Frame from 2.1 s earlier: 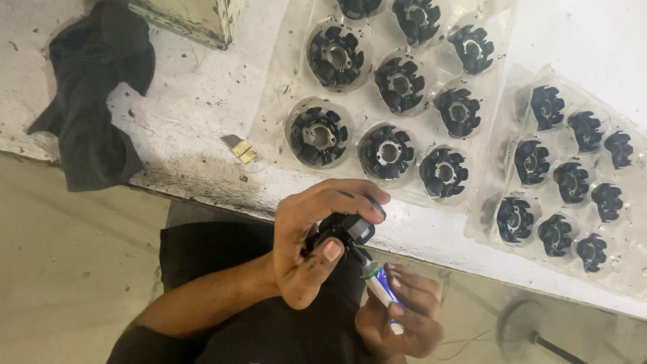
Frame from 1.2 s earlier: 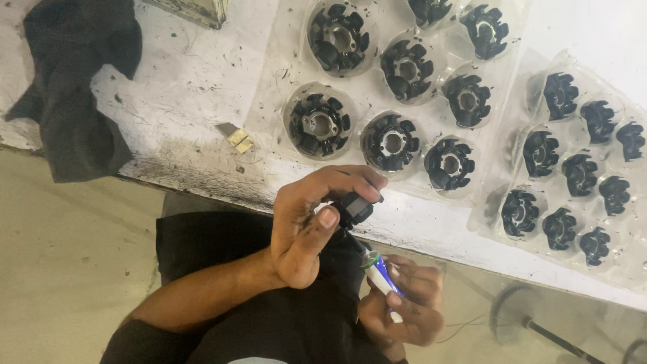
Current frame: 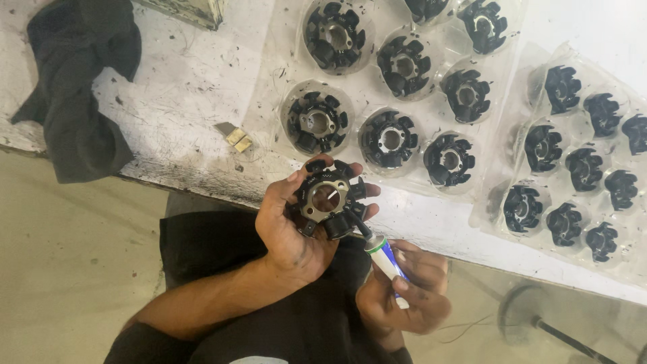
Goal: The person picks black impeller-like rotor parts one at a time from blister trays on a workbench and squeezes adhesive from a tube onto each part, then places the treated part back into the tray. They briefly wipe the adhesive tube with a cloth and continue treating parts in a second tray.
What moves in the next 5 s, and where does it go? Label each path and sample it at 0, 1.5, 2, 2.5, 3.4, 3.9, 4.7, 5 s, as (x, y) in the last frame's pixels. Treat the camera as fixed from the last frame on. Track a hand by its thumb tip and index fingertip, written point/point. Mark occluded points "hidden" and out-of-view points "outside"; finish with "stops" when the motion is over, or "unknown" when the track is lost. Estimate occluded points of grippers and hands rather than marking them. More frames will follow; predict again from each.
white and blue adhesive tube: (384, 260) (340, 238) (293, 246) (324, 228) (372, 236) (369, 255) stops
black rotor part: hidden hidden hidden hidden (301, 146) (323, 204) (334, 194) (331, 195)
right hand: (382, 254)/(404, 276) (332, 241)/(349, 252) (292, 253)/(308, 251) (317, 233)/(334, 244) (362, 239)/(390, 248) (363, 251)/(392, 273) (379, 259)/(384, 271) (377, 256)/(386, 271)

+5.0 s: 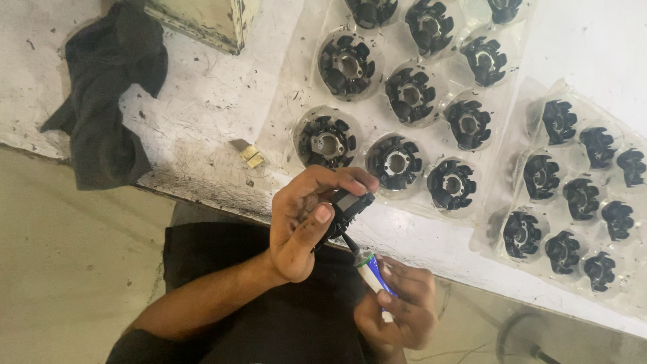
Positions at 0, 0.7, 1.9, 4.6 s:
white and blue adhesive tube: (372, 275) (379, 265) (383, 270) (330, 266)
black rotor part: (340, 212) (324, 202) (330, 210) hidden
left hand: (327, 209)/(355, 190) (296, 186)/(323, 159) (294, 179)/(341, 177) (462, 32)/(435, 6)
right hand: (379, 275)/(388, 291) (376, 258)/(398, 279) (377, 261)/(405, 283) (324, 269)/(339, 282)

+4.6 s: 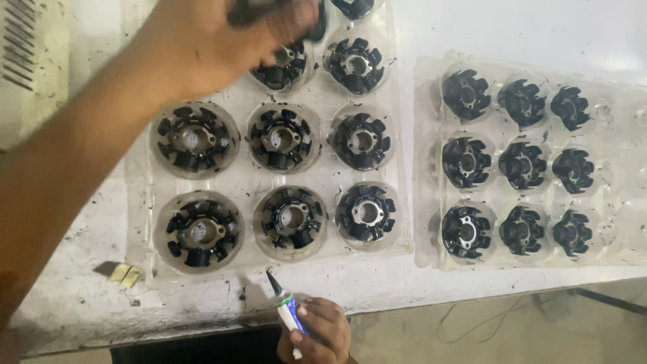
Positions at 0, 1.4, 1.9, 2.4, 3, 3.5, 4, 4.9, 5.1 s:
white and blue adhesive tube: (289, 314) (333, 318) (319, 329) (320, 327) (322, 328) (325, 327) (324, 322) (318, 323) (330, 328)
black rotor part: (278, 14) (224, 303) (222, 317) (232, 303) (228, 295) (228, 297) (246, 285) (244, 279) (233, 278)
left hand: (300, 47)/(274, 24) (190, 319)/(234, 257) (220, 337)/(249, 283) (231, 321)/(257, 274) (224, 312)/(253, 268) (194, 307)/(228, 254) (203, 282)/(243, 240) (202, 271)/(242, 236) (181, 266)/(231, 232)
right hand: (287, 318)/(299, 332) (326, 325)/(357, 327) (320, 321)/(341, 344) (333, 323)/(339, 342) (321, 320)/(339, 343) (320, 320)/(344, 341) (318, 316)/(342, 338) (312, 310)/(334, 333) (321, 323)/(354, 338)

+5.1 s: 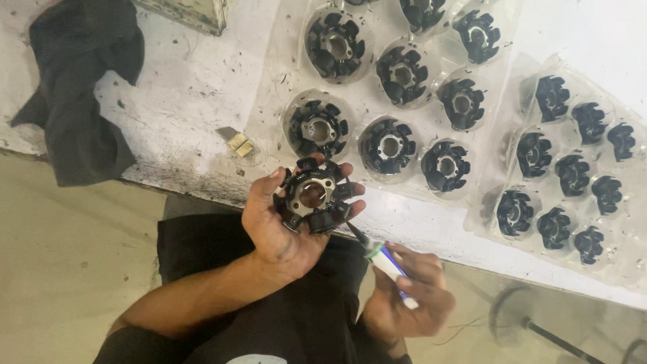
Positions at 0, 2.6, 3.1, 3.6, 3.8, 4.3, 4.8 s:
white and blue adhesive tube: (386, 264) (300, 258) (346, 226) (380, 212) (382, 218) (377, 264) (362, 256)
black rotor part: hidden hidden (508, 125) (336, 155) (316, 169) (334, 201) (328, 203)
left hand: (274, 168)/(322, 155) outside (507, 173)/(497, 63) (301, 154)/(347, 105) (281, 163)/(322, 129) (312, 189)/(347, 169) (325, 206)/(350, 179)
right hand: (377, 259)/(409, 276) (296, 268)/(314, 263) (341, 231)/(359, 239) (375, 217)/(394, 221) (374, 226)/(399, 227) (373, 263)/(402, 276) (365, 250)/(381, 272)

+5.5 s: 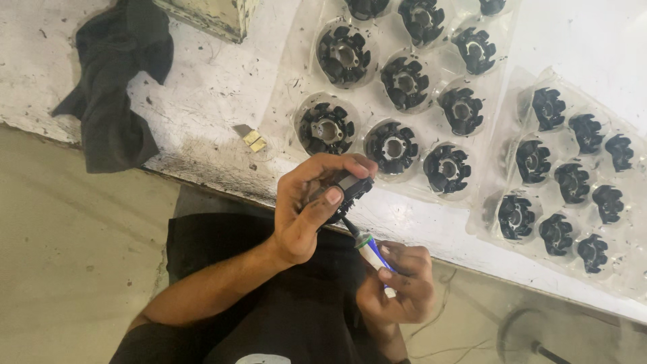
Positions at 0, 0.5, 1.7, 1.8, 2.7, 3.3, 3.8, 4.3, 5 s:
white and blue adhesive tube: (372, 255) (375, 253) (379, 251) (377, 250) (350, 254) (306, 280) (360, 239) (351, 193) (245, 162)
black rotor part: (342, 195) (338, 194) (329, 193) (328, 193) hidden hidden hidden hidden hidden
left hand: (335, 191)/(358, 172) (327, 183)/(351, 165) (299, 169)/(338, 160) (299, 168)/(338, 160) unknown
right hand: (372, 248)/(389, 269) (374, 247)/(392, 269) (371, 242)/(396, 264) (369, 243)/(396, 264) (343, 264)/(358, 268) (309, 285)/(320, 283) (353, 241)/(372, 252) (362, 205)/(367, 186) (297, 233)/(317, 201)

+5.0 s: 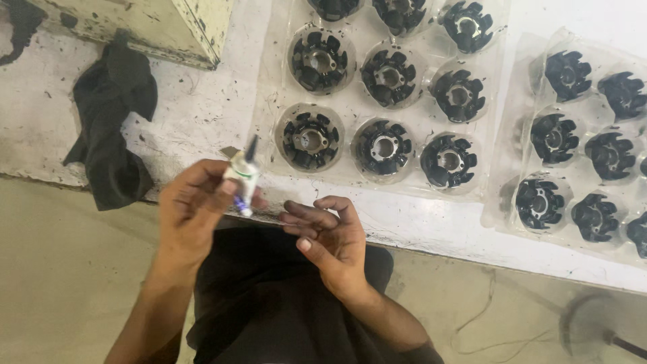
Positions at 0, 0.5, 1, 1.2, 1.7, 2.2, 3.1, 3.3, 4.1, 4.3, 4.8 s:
white and blue adhesive tube: (242, 179) (75, 127) hidden hidden hidden hidden hidden hidden (67, 136) stops
clear blister tray with nine rotors: (588, 154) (588, 154) (588, 154) (588, 154) (642, 170) (630, 174) (551, 54) (463, 17) (410, 12) (408, 10) (408, 22)
left hand: (227, 187)/(237, 176) (98, 151)/(85, 145) (215, 151)/(195, 129) (376, 177)/(385, 150) (508, 122)/(500, 107) (551, 105)/(530, 112) (390, 139)/(377, 103) (335, 150)/(317, 113) (420, 227)/(411, 202) (382, 247)/(385, 215) (322, 196)/(281, 115)
right hand: (304, 241)/(320, 207) (390, 236)/(406, 229) (639, 230)/outside outside outside outside outside (604, 27)/(607, 4) (547, 57)/(549, 51) (540, 89)/(538, 85) (504, 141)/(503, 137)

